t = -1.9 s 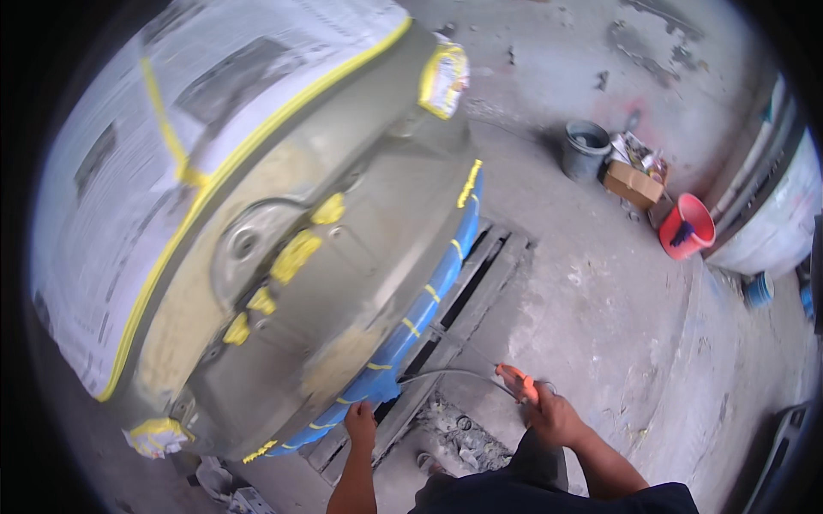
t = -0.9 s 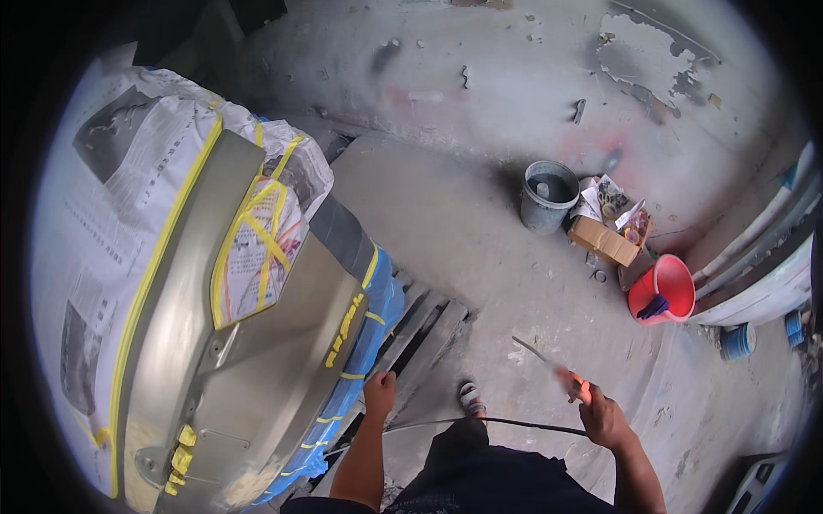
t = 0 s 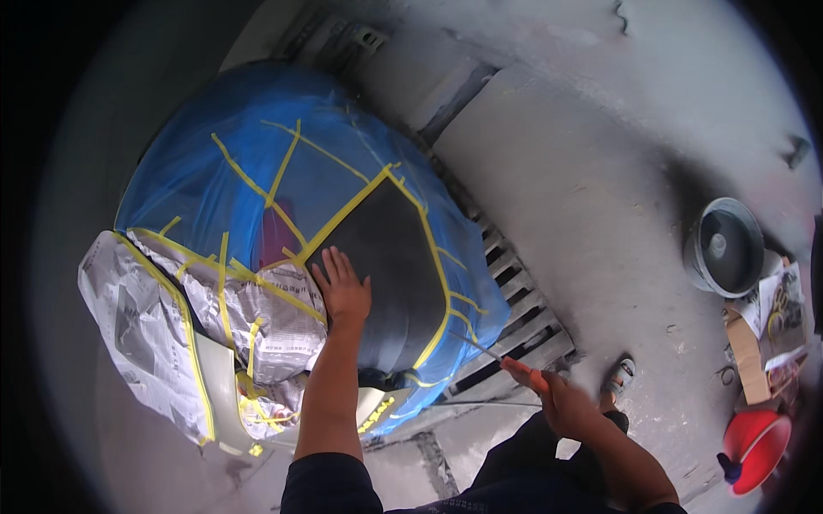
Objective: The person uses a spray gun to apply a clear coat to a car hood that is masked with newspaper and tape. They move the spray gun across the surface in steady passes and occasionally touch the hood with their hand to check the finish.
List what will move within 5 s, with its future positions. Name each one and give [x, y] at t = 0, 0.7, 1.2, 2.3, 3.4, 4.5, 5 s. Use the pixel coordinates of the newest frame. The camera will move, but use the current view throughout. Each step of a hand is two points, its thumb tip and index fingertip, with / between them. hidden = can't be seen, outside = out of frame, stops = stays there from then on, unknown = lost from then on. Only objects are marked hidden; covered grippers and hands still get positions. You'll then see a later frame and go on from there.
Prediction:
orange air blow gun with hose: [527, 375] [476, 318] [493, 307] [493, 293] [507, 321] [546, 368] [561, 288]
left hand: [366, 278]/[342, 255] [364, 273]/[331, 251] [385, 233]/[363, 211] [421, 241]/[410, 220] [442, 304]/[435, 279] [429, 375]/[425, 380] [419, 352]/[432, 349]
right hand: [544, 397]/[540, 376] [501, 331]/[491, 316] [514, 320]/[507, 304] [513, 304]/[507, 292] [532, 334]/[524, 322] [564, 373]/[560, 358] [577, 307]/[553, 291]

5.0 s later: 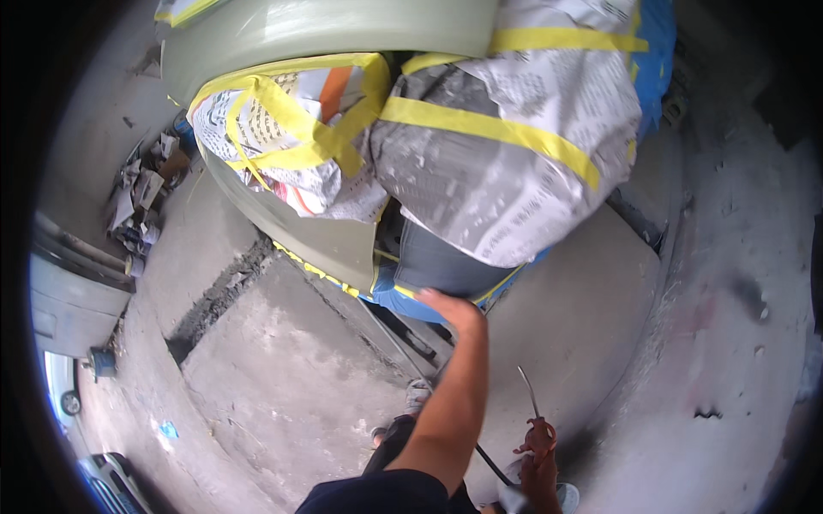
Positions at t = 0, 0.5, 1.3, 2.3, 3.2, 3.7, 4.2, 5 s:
orange air blow gun with hose: [539, 438] [564, 422] [602, 395] [595, 392] [570, 401] [552, 415] [524, 435] [227, 420]
left hand: [417, 289]/[414, 287] [412, 258]/[387, 254] [489, 228]/[431, 225] [411, 251]/[402, 236] [395, 263]/[398, 258] [418, 258]/[412, 244] [426, 343]/[427, 310] [156, 363]/[160, 368]
right hand: [527, 458]/[534, 430] [561, 433]/[553, 414] [592, 415]/[594, 386] [585, 414]/[584, 384] [561, 425]/[560, 396] [543, 437]/[543, 420] [516, 459]/[517, 438] [238, 443]/[223, 414]

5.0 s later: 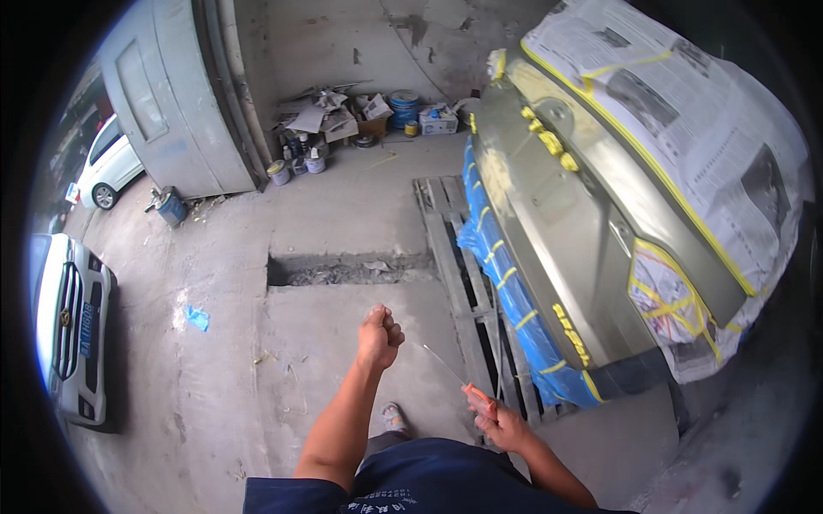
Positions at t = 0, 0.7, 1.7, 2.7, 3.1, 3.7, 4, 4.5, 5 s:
orange air blow gun with hose: [480, 400] [371, 227] [387, 142] [423, 110] [434, 101] [441, 100] [439, 103] [442, 102] [456, 104]
left hand: [385, 307]/[389, 315] [278, 215]/[290, 214] [352, 119]/[352, 123] [464, 95]/[475, 93] [488, 101]/[496, 100] [486, 120]/[492, 120] [485, 138]/[492, 138] [488, 122]/[486, 131] [491, 127]/[484, 133]
right hand: [478, 420]/[474, 393] [372, 228]/[371, 232] [382, 141]/[385, 149] [418, 104]/[416, 114] [429, 95]/[430, 104] [437, 94]/[437, 103] [435, 99]/[435, 107] [438, 98]/[438, 105] [455, 99]/[453, 106]

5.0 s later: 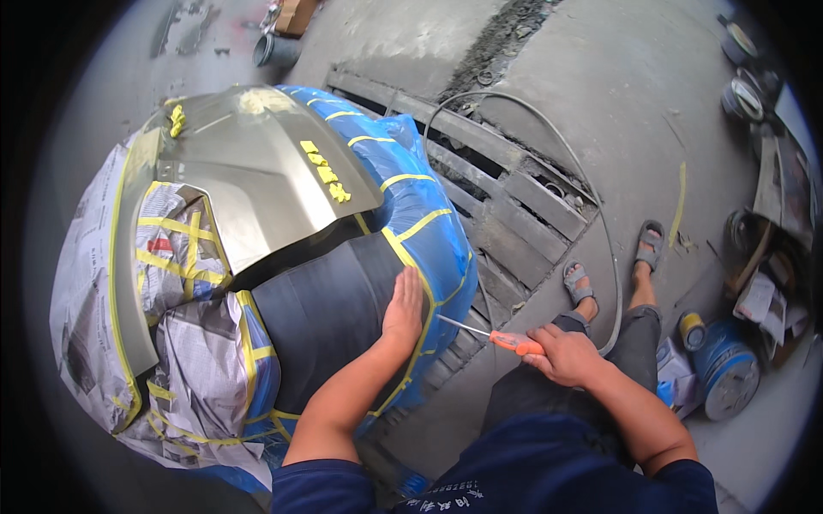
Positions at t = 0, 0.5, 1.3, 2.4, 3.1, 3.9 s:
orange air blow gun with hose: [517, 343] [517, 404] [455, 430] [442, 444] [433, 449] [434, 456]
left hand: [418, 310]/[416, 276] [407, 332]/[419, 306] [396, 367]/[408, 348] [390, 376]/[397, 357] [349, 384]/[345, 370] [325, 370]/[301, 354]
right hand: [527, 359]/[532, 337] [523, 419]/[532, 401] [457, 442]/[468, 431] [445, 454]/[454, 443] [436, 459]/[444, 447] [435, 466]/[444, 453]

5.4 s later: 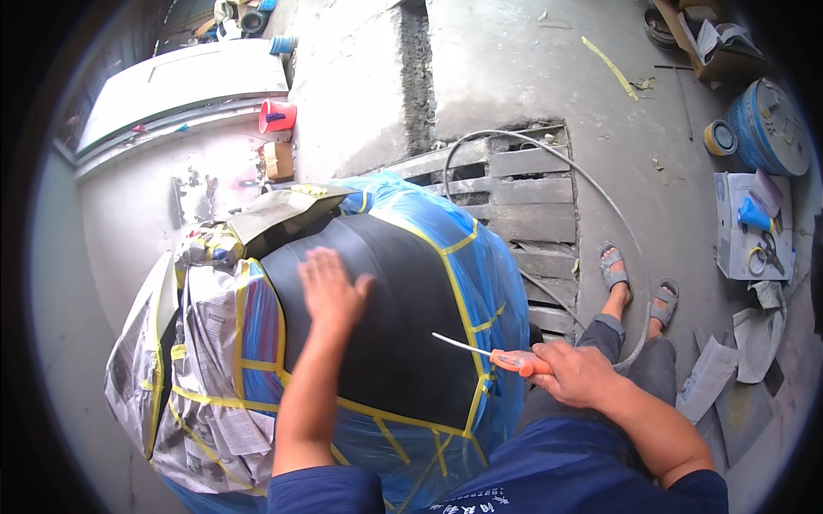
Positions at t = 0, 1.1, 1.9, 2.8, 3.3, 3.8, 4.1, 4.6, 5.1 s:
orange air blow gun with hose: [519, 362] [538, 371] [556, 370] [687, 331] [676, 345] stops
roll of yellow masking tape: [757, 261] [757, 261] [757, 261] [757, 261] [750, 261] [668, 204] [520, 280] [495, 315] hidden
left hand: [369, 277]/[328, 246] [447, 318]/[443, 280] [481, 432]/[475, 417] [550, 360]/[545, 351] [599, 334]/[592, 329] [610, 299]/[605, 297] [523, 305]/[510, 298] [495, 323]/[494, 326] [463, 307]/[462, 308]
right hand: [531, 380]/[537, 349] [551, 380]/[559, 357] [585, 394]/[589, 370] [713, 333]/[713, 315] [754, 268]/[760, 267] [679, 226]/[682, 217] [551, 297]/[540, 283] [520, 330]/[510, 316] [475, 300]/[482, 296]

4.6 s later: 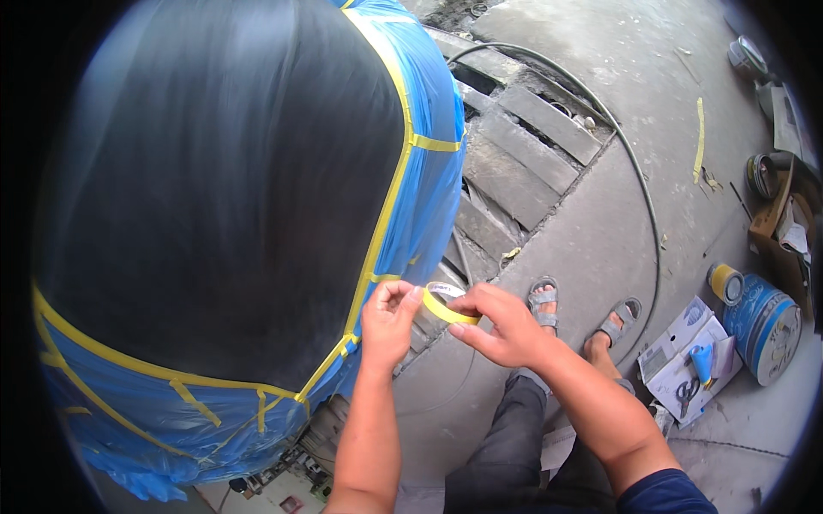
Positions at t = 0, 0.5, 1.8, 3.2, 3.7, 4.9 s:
roll of yellow masking tape: [449, 305] hidden hidden hidden hidden [701, 386]
strip of yellow masking tape: hidden [396, 233] [414, 215] [417, 219] [420, 218] [434, 219]
left hand: [418, 290]/[413, 291] [386, 236]/[383, 236] [395, 271]/[397, 233] [415, 260]/[426, 229] [408, 255]/[422, 223] [493, 392]/[491, 355]
right hand: [455, 332]/[454, 304] [411, 238]/[424, 238] [404, 224]/[416, 223] [434, 218]/[434, 219] [450, 233]/[452, 236] [655, 388]/[665, 391]

